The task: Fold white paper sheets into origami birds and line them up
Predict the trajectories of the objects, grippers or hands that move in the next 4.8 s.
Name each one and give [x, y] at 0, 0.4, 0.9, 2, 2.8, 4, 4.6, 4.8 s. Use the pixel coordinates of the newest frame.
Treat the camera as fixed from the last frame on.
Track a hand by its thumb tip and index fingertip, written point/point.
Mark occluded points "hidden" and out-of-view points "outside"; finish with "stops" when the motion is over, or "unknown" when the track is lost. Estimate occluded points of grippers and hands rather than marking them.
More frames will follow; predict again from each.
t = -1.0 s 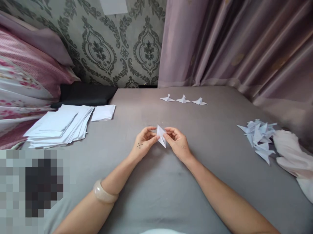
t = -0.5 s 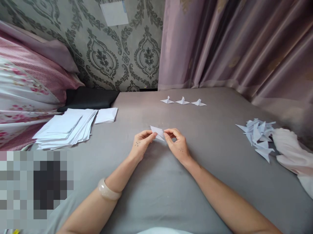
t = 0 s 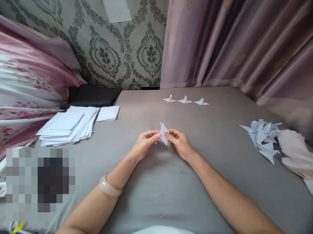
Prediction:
white origami bird: [164, 135] [164, 135] [164, 136] [163, 139] [160, 139] [161, 141] stops
left hand: [161, 135]/[162, 135] [163, 137]/[161, 134] [163, 139]/[162, 136] [163, 139]/[162, 139] [163, 138]/[158, 133] [165, 140]/[164, 141] [166, 141]/[166, 143] [165, 139]/[165, 140]
right hand: [165, 133]/[164, 134] [166, 134]/[164, 135] [167, 134]/[162, 137] [163, 140]/[163, 139] [162, 139]/[162, 135] [165, 136]/[169, 129] [163, 138]/[164, 139] [164, 136]/[167, 140]

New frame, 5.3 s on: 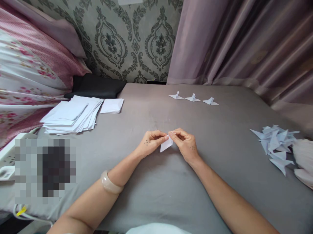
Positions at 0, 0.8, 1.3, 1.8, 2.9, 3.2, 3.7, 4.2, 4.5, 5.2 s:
white origami bird: [166, 143] [164, 137] [163, 138] [165, 140] stops
left hand: [171, 138]/[169, 140] [166, 133]/[165, 134] [165, 132]/[165, 135] [158, 138]/[165, 139] [162, 138]/[162, 140] [162, 139]/[161, 140] [162, 139]/[160, 141] [162, 139]/[164, 141] [158, 147]/[162, 148] [162, 140]/[161, 144]
right hand: [170, 134]/[170, 137] [167, 135]/[165, 135] [166, 136]/[168, 133] [169, 138]/[165, 137] [170, 139]/[170, 142] [170, 138]/[170, 142] [169, 139]/[171, 142] [171, 140]/[166, 141] [170, 145]/[166, 145] [176, 141]/[171, 141]

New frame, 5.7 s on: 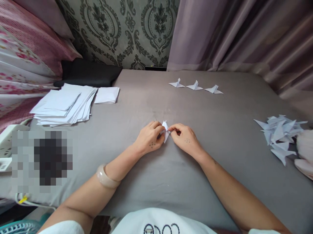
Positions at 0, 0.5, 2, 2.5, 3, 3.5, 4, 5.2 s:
left hand: [163, 133]/[166, 131] [169, 135]/[164, 132] [161, 128]/[160, 130] [157, 132]/[164, 131] [157, 134]/[163, 131] [160, 128]/[161, 131] stops
right hand: [174, 132]/[168, 131] [176, 128]/[172, 123] [168, 128]/[168, 126] [172, 133]/[165, 131] [170, 133]/[165, 133] [169, 129]/[167, 132] [168, 129]/[168, 132] [169, 130]/[166, 129]

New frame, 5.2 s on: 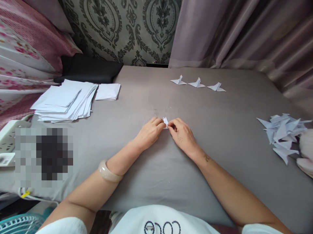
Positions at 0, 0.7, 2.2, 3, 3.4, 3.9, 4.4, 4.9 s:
white origami bird: [165, 123] [165, 123] [166, 129] stops
left hand: [162, 127]/[166, 128] [159, 135]/[161, 136] [161, 132]/[165, 127] [164, 127]/[164, 129] [162, 126]/[162, 127] [163, 127]/[162, 128] [155, 130]/[161, 118] [168, 131]/[168, 121]
right hand: [170, 127]/[168, 127] [173, 135]/[167, 130] [167, 133]/[168, 126] [169, 129]/[166, 129] [168, 127]/[167, 128] [168, 127]/[168, 127] [182, 125]/[176, 119] [181, 127]/[174, 121]

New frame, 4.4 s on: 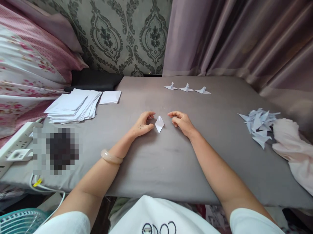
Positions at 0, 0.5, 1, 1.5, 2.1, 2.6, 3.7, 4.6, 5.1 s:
left hand: [151, 126]/[156, 116] [162, 126]/[162, 118] [161, 123]/[159, 121] [161, 122]/[160, 122] [161, 121]/[161, 123] [162, 121]/[162, 122] [162, 121]/[162, 123] [162, 121]/[162, 121] [160, 122]/[154, 124]
right hand: [173, 120]/[169, 116] [172, 122]/[167, 117] [168, 122]/[166, 120] [166, 123]/[164, 122] [160, 118]/[161, 123] [161, 119]/[163, 124] [166, 121]/[165, 122] [165, 122]/[164, 123] [170, 117]/[167, 114]

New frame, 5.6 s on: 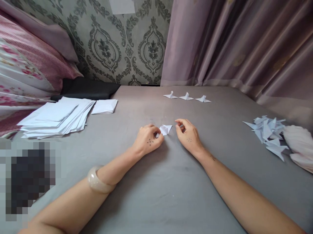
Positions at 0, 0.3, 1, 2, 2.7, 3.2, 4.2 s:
white origami bird: [165, 130] [165, 132] [163, 136] [163, 136] [163, 137] [164, 138] [150, 123]
left hand: [161, 135]/[161, 137] [158, 134]/[159, 134] [162, 135]/[163, 135] [162, 135]/[163, 137] [163, 135]/[165, 134] [164, 134]/[167, 136] [149, 120]/[151, 120]
right hand: [178, 127]/[175, 122] [174, 134]/[170, 129] [174, 135]/[170, 133] [171, 136]/[166, 135] [165, 132]/[166, 136] [166, 134]/[169, 136] [168, 129]/[169, 131]

